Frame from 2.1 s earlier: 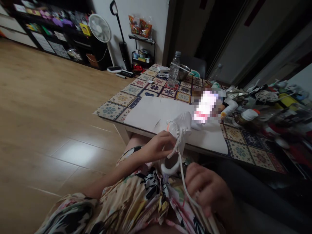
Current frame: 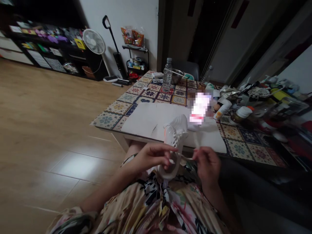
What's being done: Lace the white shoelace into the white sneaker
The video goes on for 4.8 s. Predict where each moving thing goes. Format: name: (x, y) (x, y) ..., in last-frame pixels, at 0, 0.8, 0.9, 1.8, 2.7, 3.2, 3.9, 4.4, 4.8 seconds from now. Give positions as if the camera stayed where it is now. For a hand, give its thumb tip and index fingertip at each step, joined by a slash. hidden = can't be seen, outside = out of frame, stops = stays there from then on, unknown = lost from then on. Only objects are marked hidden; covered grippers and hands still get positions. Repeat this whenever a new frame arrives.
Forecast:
white shoelace: (180, 155) (178, 154) (177, 157) (175, 147) (174, 152) (174, 151) (177, 151) (175, 150) (177, 152)
left hand: (171, 162)/(170, 162) (178, 162)/(175, 164) (177, 162)/(177, 159) (145, 125)/(142, 124) (160, 151)/(158, 155) (162, 150)/(162, 153) (167, 163)/(162, 167) (174, 156)/(173, 157) (176, 154)/(174, 154)
right hand: (198, 150)/(196, 155) (182, 163)/(180, 157) (179, 166)/(174, 162) (206, 149)/(205, 152) (185, 154)/(184, 159) (186, 160)/(183, 163) (191, 157)/(187, 163) (178, 155)/(176, 154) (176, 158)/(177, 155)

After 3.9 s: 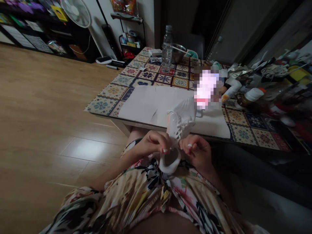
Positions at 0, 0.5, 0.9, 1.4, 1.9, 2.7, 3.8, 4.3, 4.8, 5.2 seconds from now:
white shoelace: (177, 138) (176, 137) (178, 139) (176, 135) (177, 137) (173, 133) (174, 142) (174, 144) (175, 143) (176, 141)
left hand: (167, 151)/(162, 155) (174, 144)/(173, 144) (177, 142)/(175, 141) (177, 142)/(173, 141) (178, 141)/(174, 140) (170, 123)/(169, 126) (171, 147)/(173, 145) (170, 146)/(169, 145) (157, 139)/(154, 142) (118, 142)/(125, 146)
right hand: (193, 145)/(189, 150) (178, 142)/(177, 141) (177, 145)/(177, 142) (176, 143)/(175, 139) (176, 143)/(177, 142) (172, 153)/(172, 156) (178, 146)/(174, 146) (178, 147)/(177, 147) (195, 154)/(194, 156) (237, 135)/(222, 140)

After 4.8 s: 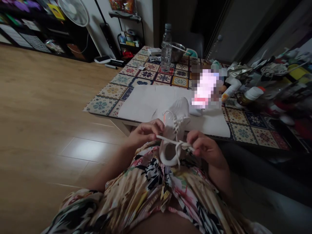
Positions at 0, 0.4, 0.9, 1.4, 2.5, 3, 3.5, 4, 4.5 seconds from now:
white shoelace: (175, 143) (177, 141) (179, 146) (178, 144) (174, 138) (173, 138) (174, 139) (172, 138) (172, 137)
left hand: (158, 139)/(154, 142) (118, 142)/(125, 146) (178, 149)/(176, 151) (178, 148)/(181, 147) (142, 107)/(139, 112) (165, 138)/(161, 139) (162, 139)/(160, 141) (159, 147)/(155, 147) (144, 147)/(145, 139)
right hand: (195, 154)/(194, 156) (237, 134)/(223, 139) (181, 152)/(177, 152) (180, 151)/(179, 143) (219, 141)/(216, 141) (183, 140)/(185, 146) (186, 151)/(186, 153) (189, 148)/(186, 148) (186, 148)/(184, 147)

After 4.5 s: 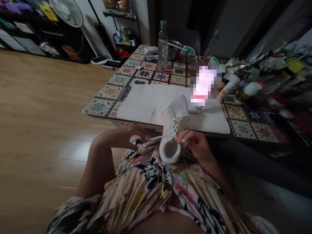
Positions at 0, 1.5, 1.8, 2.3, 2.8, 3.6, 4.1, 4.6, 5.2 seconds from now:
white shoelace: (172, 136) (176, 134) (176, 135) (175, 132) (176, 134) (173, 134) (175, 141) (173, 145) (173, 139)
left hand: (144, 147)/(144, 139) (176, 140)/(176, 127) (176, 138)/(173, 139) (175, 138)/(174, 138) (175, 137)/(175, 137) (170, 124)/(168, 119) (171, 143)/(170, 135) (172, 143)/(173, 146) (132, 152)/(134, 152)
right hand: (186, 145)/(184, 145) (178, 139)/(177, 139) (177, 141)/(177, 141) (177, 139)/(174, 136) (176, 140)/(176, 139) (174, 149)/(174, 155) (178, 144)/(177, 148) (178, 143)/(174, 140) (215, 164)/(209, 167)

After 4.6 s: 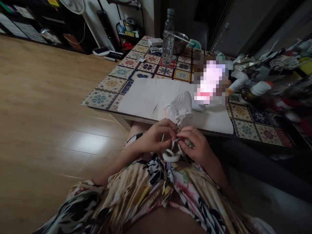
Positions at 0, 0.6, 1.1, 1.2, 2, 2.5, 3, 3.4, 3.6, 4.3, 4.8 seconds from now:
white shoelace: (175, 143) (176, 137) (182, 148) (182, 148) (180, 149) (185, 146) (177, 141) (178, 140) (180, 145) (177, 136) (175, 135)
left hand: (173, 141)/(174, 143) (133, 149)/(134, 148) (179, 155)/(176, 155) (181, 152)/(181, 147) (184, 153)/(185, 143) (183, 156)/(181, 157) (179, 148)/(181, 150) (180, 145)/(177, 147) (182, 145)/(177, 145) (150, 113)/(145, 116) (163, 133)/(159, 137)
right hand: (180, 141)/(176, 138) (219, 165)/(212, 167) (191, 146)/(189, 145) (185, 146)/(184, 147) (181, 145)/(185, 149) (190, 142)/(190, 145) (183, 148)/(179, 147) (180, 148)/(178, 149) (180, 151)/(176, 149) (208, 137)/(206, 140) (184, 135)/(190, 145)

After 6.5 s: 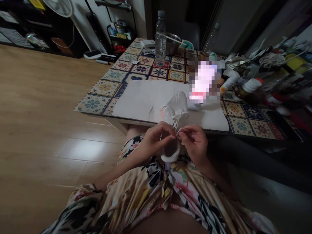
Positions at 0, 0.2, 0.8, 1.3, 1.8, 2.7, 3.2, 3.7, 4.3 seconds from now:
white shoelace: (175, 133) (174, 132) (174, 133) (171, 132) (172, 137) (176, 149) (182, 141) (182, 142) (183, 135)
left hand: (175, 138)/(173, 138) (174, 136)/(171, 136) (175, 135)/(173, 132) (167, 122)/(165, 125) (171, 143)/(170, 134) (168, 153)/(164, 150) (165, 149)/(160, 149) (183, 145)/(179, 143) (181, 144)/(177, 145)
right hand: (180, 135)/(182, 131) (176, 137)/(173, 133) (175, 140)/(170, 138) (174, 149)/(175, 151) (175, 141)/(176, 144) (181, 149)/(179, 151) (228, 132)/(225, 136) (184, 145)/(179, 146) (184, 138)/(183, 140)

